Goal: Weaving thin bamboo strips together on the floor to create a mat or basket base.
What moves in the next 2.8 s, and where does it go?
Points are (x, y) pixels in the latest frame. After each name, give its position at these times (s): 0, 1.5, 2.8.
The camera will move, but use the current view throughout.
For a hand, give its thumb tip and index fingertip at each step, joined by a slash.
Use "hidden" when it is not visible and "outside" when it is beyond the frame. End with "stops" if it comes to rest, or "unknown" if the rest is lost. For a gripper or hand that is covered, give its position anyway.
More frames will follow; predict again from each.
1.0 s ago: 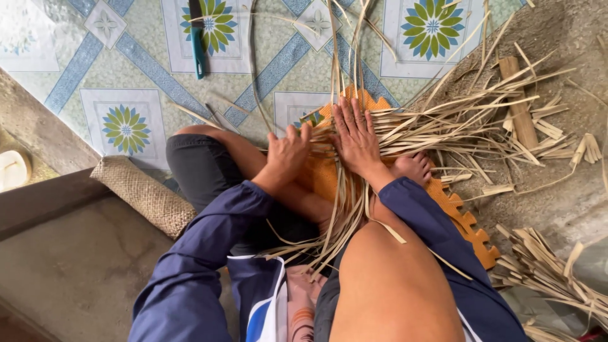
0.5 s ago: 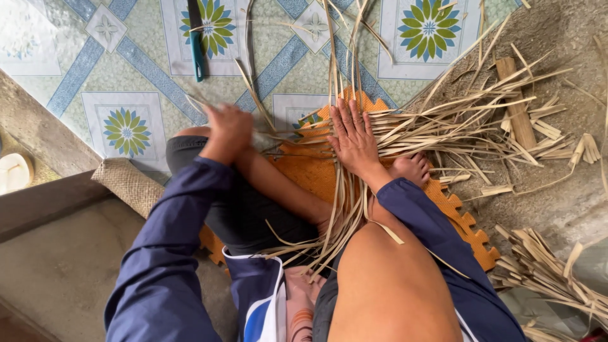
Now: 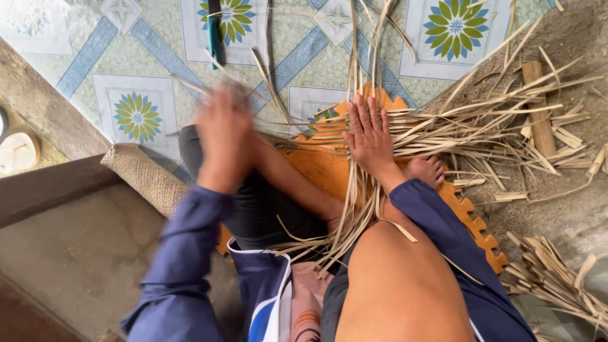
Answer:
left hand: (235, 108)/(237, 92) (333, 155)/(336, 121) (341, 153)/(355, 109)
right hand: (341, 132)/(348, 102) (343, 130)/(347, 102) (394, 141)/(396, 116)

